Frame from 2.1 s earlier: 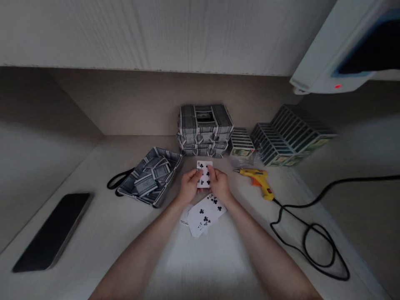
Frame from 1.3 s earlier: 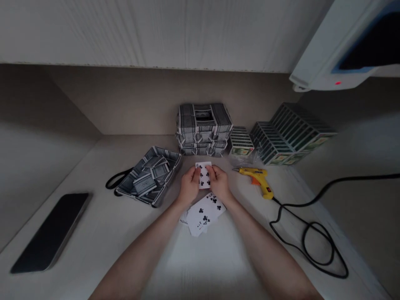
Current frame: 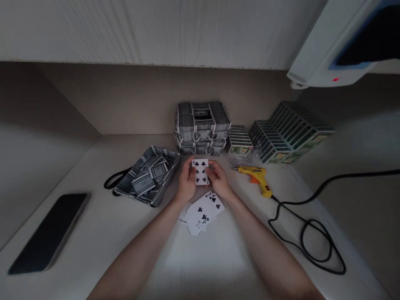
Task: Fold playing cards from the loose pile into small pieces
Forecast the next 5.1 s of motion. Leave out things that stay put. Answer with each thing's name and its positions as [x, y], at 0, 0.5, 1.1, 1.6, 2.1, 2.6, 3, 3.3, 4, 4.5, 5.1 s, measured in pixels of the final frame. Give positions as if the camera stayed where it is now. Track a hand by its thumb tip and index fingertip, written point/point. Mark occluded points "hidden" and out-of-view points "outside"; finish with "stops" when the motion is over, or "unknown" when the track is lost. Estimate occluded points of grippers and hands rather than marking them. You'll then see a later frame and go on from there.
pair of playing cards with six of clubs on top: [201, 172] [201, 173] [200, 174] [201, 172] [201, 173] [201, 174] [201, 174] [201, 175] [203, 177] [201, 180] [196, 176]
left hand: [195, 169]/[194, 159] [195, 168]/[195, 162] [196, 169]/[196, 163] [196, 167]/[195, 158] [196, 167]/[194, 157] [195, 168]/[197, 169] [194, 169]/[196, 170] [193, 170]/[195, 171] [194, 171]/[201, 169] [194, 171]/[201, 173] [193, 164]/[197, 164]
right hand: [205, 168]/[203, 165] [206, 167]/[204, 165] [205, 168]/[205, 167] [206, 167]/[203, 162] [205, 167]/[204, 165] [205, 168]/[205, 168] [206, 169]/[205, 167] [204, 170]/[205, 168] [210, 169]/[205, 167] [203, 169]/[206, 175] [200, 171]/[203, 172]

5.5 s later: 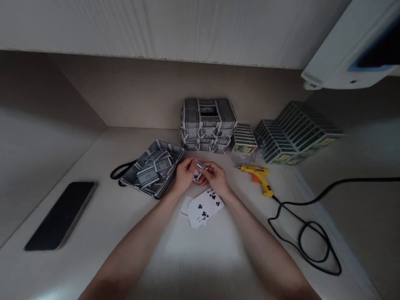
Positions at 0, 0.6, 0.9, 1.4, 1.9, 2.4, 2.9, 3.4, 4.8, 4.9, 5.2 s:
left hand: [197, 161]/[201, 161] [201, 163]/[203, 164] [202, 165]/[203, 166] stops
right hand: [200, 169]/[203, 166] [203, 169]/[200, 168] [203, 170]/[201, 171] [202, 171]/[201, 176] [205, 167]/[200, 173] [201, 169]/[198, 176] [200, 169]/[200, 176] [200, 170]/[198, 171] [201, 170]/[203, 172] stops

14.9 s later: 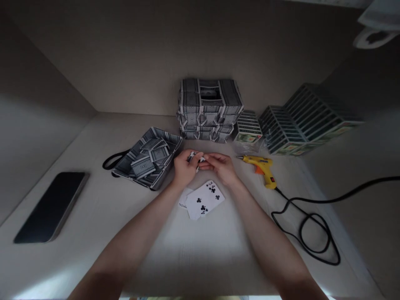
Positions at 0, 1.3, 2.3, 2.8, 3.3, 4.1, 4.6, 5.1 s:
pair of playing cards with six of clubs on top: [198, 160] [196, 159] [196, 159] [197, 160] [197, 162] [197, 161] [199, 152] [200, 154]

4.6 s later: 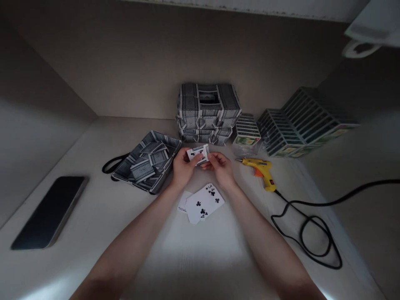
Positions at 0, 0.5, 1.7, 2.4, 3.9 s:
pair of playing cards with six of clubs on top: [198, 155] [199, 157] [201, 155] [202, 157] [201, 164]
right hand: [209, 155]/[208, 158] [208, 156]/[208, 158] [206, 158]/[208, 153] [200, 163]/[205, 158] [207, 159]/[203, 157]

